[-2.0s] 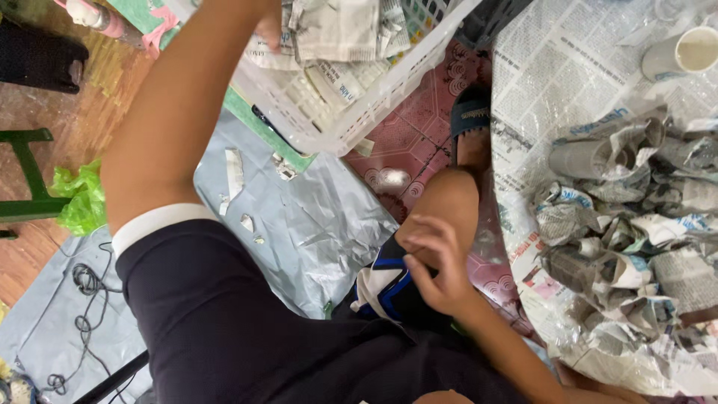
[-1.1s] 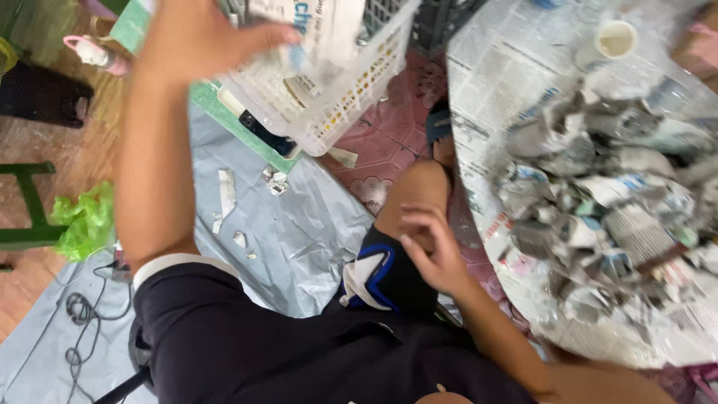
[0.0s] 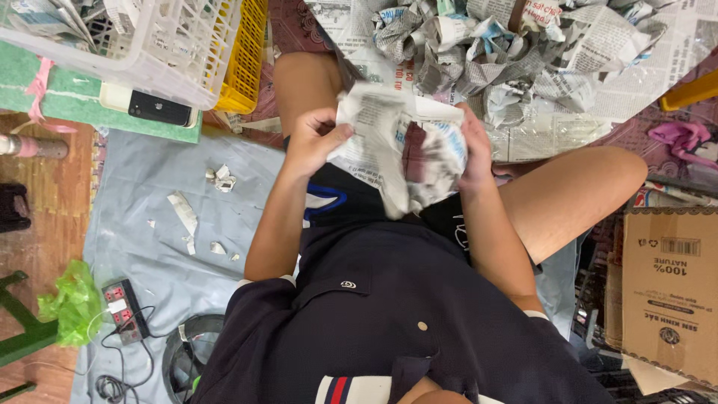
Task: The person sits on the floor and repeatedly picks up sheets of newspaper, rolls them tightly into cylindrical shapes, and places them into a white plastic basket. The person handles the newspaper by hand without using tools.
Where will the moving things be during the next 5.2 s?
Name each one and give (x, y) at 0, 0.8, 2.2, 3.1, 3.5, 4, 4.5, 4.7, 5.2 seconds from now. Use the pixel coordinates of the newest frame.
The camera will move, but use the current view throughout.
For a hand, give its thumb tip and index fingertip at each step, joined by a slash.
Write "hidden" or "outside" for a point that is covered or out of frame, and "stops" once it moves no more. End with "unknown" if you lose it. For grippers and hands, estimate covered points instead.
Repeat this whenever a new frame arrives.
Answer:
newspaper sheet with blue headline: (398, 146) (353, 135) (357, 135) (344, 110) (340, 113) (336, 110) (333, 102) (337, 74) (336, 71)
small crumpled newspaper scrap: hidden (220, 107) hidden hidden (271, 125) (271, 125) (271, 125) (271, 125) (284, 137)
white cup: hidden hidden hidden hidden hidden hidden (333, 28) (318, 92) (325, 102)
left hand: (352, 130)/(353, 125) (372, 154)/(359, 139) (302, 114)/(310, 99) (337, 148)/(343, 106) (347, 140)/(346, 110) (349, 143)/(344, 115) (356, 162)/(353, 134) (350, 168)/(350, 149) (281, 149)/(283, 148)
right hand: (462, 119)/(453, 122) (420, 133)/(394, 117) (366, 103)/(362, 95) (339, 60)/(332, 18) unknown

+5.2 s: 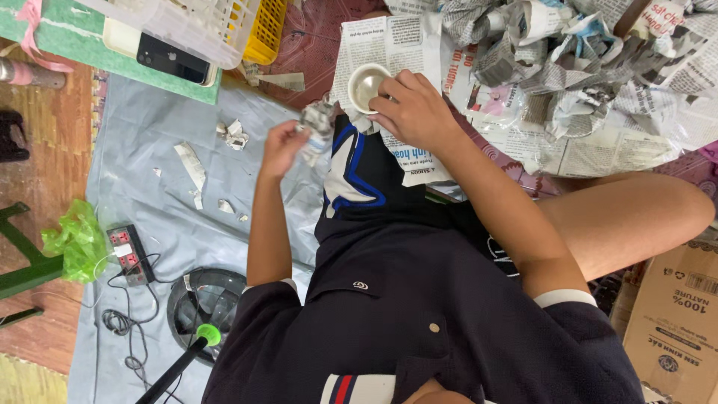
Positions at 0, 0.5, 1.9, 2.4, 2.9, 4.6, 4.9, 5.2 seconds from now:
newspaper sheet with blue headline: (393, 58) (393, 61) (370, 63) (360, 76) (359, 91) hidden outside outside
small crumpled newspaper scrap: (317, 121) (363, 96) hidden hidden hidden hidden hidden hidden
left hand: (310, 130)/(312, 129) (364, 100)/(360, 92) (372, 122)/(371, 91) (376, 116)/(375, 104) (326, 55)/(330, 41) (416, 92)/(421, 62) (302, 58)/(302, 35) outside
right hand: (373, 120)/(375, 108) (389, 120)/(382, 101) (394, 61)/(414, 26) (388, 68)/(383, 58) (375, 118)/(367, 93) unknown

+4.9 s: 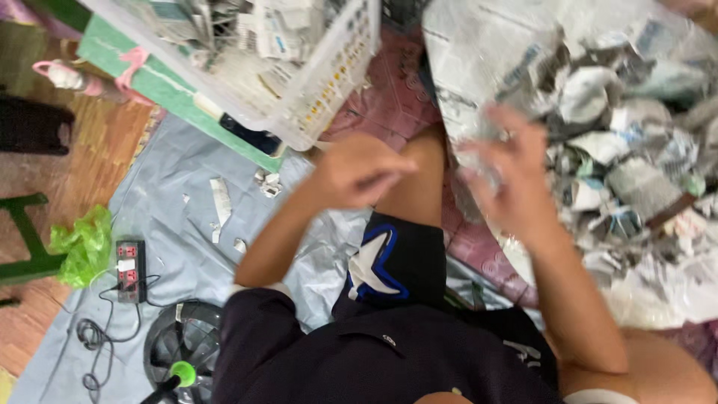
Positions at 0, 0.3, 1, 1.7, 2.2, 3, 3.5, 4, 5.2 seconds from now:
black smartphone: (250, 135) (250, 135) (250, 135) (250, 135) (250, 135) (250, 135) (250, 135) (250, 135) (266, 129)
creased newspaper sheet with blue text: hidden hidden hidden hidden hidden (457, 206) (513, 254) (503, 276) (432, 293)
left hand: (391, 168)/(401, 158) (263, 7)/outside (295, 34)/(291, 25) (282, 20)/(281, 24) (277, 68)/(259, 49) (438, 238)/(405, 222) (484, 242)/(474, 223) (479, 233)/(472, 240) (265, 121)/(256, 132)
right hand: (467, 171)/(466, 150) (373, 242)/(351, 240) (341, 252)/(326, 243) (340, 252)/(326, 242) (355, 257)/(340, 247) (446, 239)/(463, 207) (538, 269)/(541, 264) (554, 278)/(550, 269) (458, 282)/(471, 292)

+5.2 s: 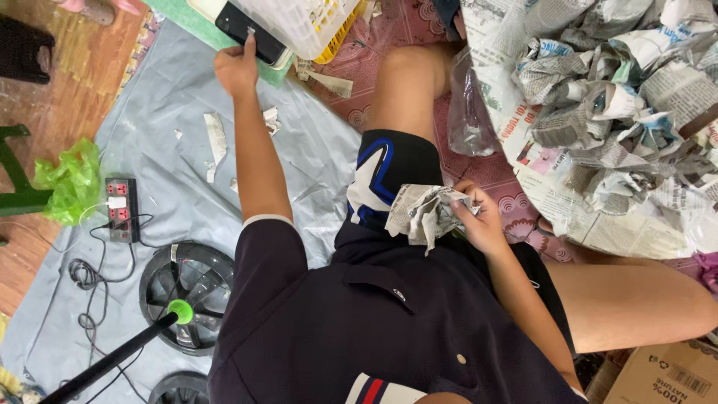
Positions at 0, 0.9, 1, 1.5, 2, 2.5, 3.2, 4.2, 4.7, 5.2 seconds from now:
black smartphone: (250, 34) (187, 50) (187, 48) (216, 34) (238, 33) (243, 41) (259, 31) stops
creased newspaper sheet with blue text: (426, 213) (429, 210) (430, 208) (429, 209) (435, 207) (436, 208) (455, 155) (392, 148) (405, 126) (401, 123)
left hand: (250, 33)/(239, 48) (180, 54)/(202, 38) (178, 52)/(202, 34) (213, 32)/(207, 34) (237, 42)/(226, 48) (233, 46)/(238, 58) (426, 180)/(416, 144) (427, 163)/(426, 135) (455, 149)/(458, 100) (453, 142)/(460, 107)
right hand: (452, 202)/(466, 211) (458, 195)/(467, 203) (457, 195)/(467, 203) (456, 199)/(467, 207) (462, 197)/(472, 205) (464, 197)/(476, 206) (480, 171)/(495, 188) (450, 168)/(477, 151) unknown

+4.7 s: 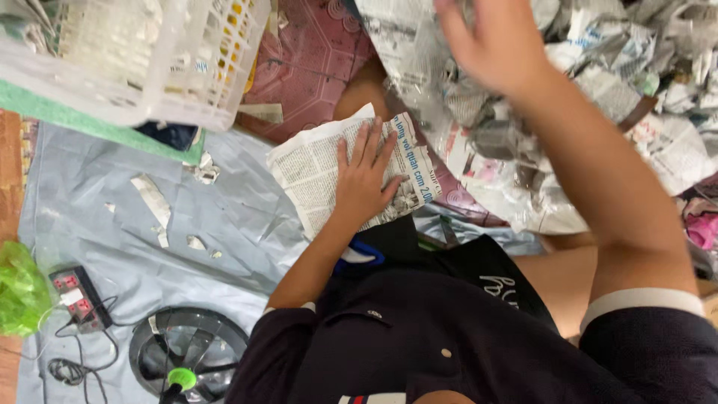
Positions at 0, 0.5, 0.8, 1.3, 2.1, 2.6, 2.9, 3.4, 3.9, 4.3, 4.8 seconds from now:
creased newspaper sheet with blue text: (348, 171) (342, 172) (341, 168) (352, 187) (387, 213) (394, 216) (400, 219) (372, 215) (365, 238) (380, 237) (360, 234)
blue mug: hidden hidden outside (341, 64) (372, 222) (383, 218) (372, 223) hidden hidden hidden hidden
left hand: (405, 178)/(393, 132) (400, 175)/(397, 139) (394, 171)/(392, 137) (405, 204)/(401, 185) (311, 187)/(313, 184) (359, 244)/(364, 240) (372, 251)/(370, 238) (370, 253)/(371, 241) (366, 212)/(384, 201) (375, 229)/(385, 212) (339, 223)/(347, 216)

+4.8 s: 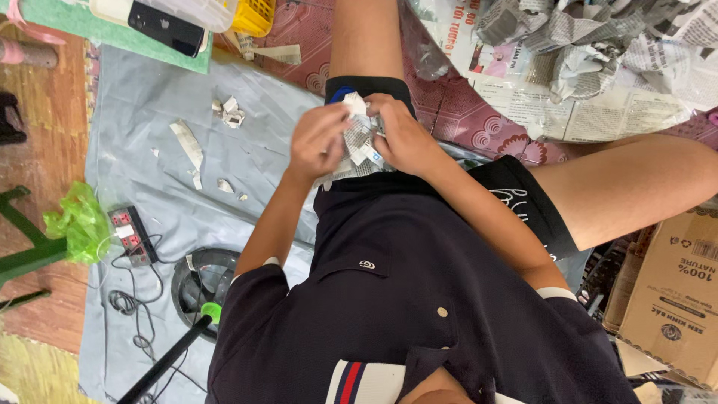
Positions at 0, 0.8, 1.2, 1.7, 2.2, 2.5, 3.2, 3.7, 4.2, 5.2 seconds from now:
creased newspaper sheet with blue text: (359, 140) (367, 133) (369, 136) (373, 119) outside outside outside stops
folded newspaper piece: hidden hidden hidden hidden hidden hidden outside outside outside (420, 82)
left hand: (339, 133)/(345, 120) (375, 146)/(370, 143) (369, 173)/(369, 149) (375, 154)/(367, 144) outside outside outside outside outside (377, 58)/(379, 30)
right hand: (378, 138)/(373, 112) (386, 129)/(376, 109) (385, 128)/(379, 109) (383, 119)/(381, 96) (412, 92)/(433, 49) (403, 109)/(415, 70) (337, 97)/(327, 56) (294, 112)/(279, 77) (298, 111)/(285, 77) (427, 101)/(425, 76)

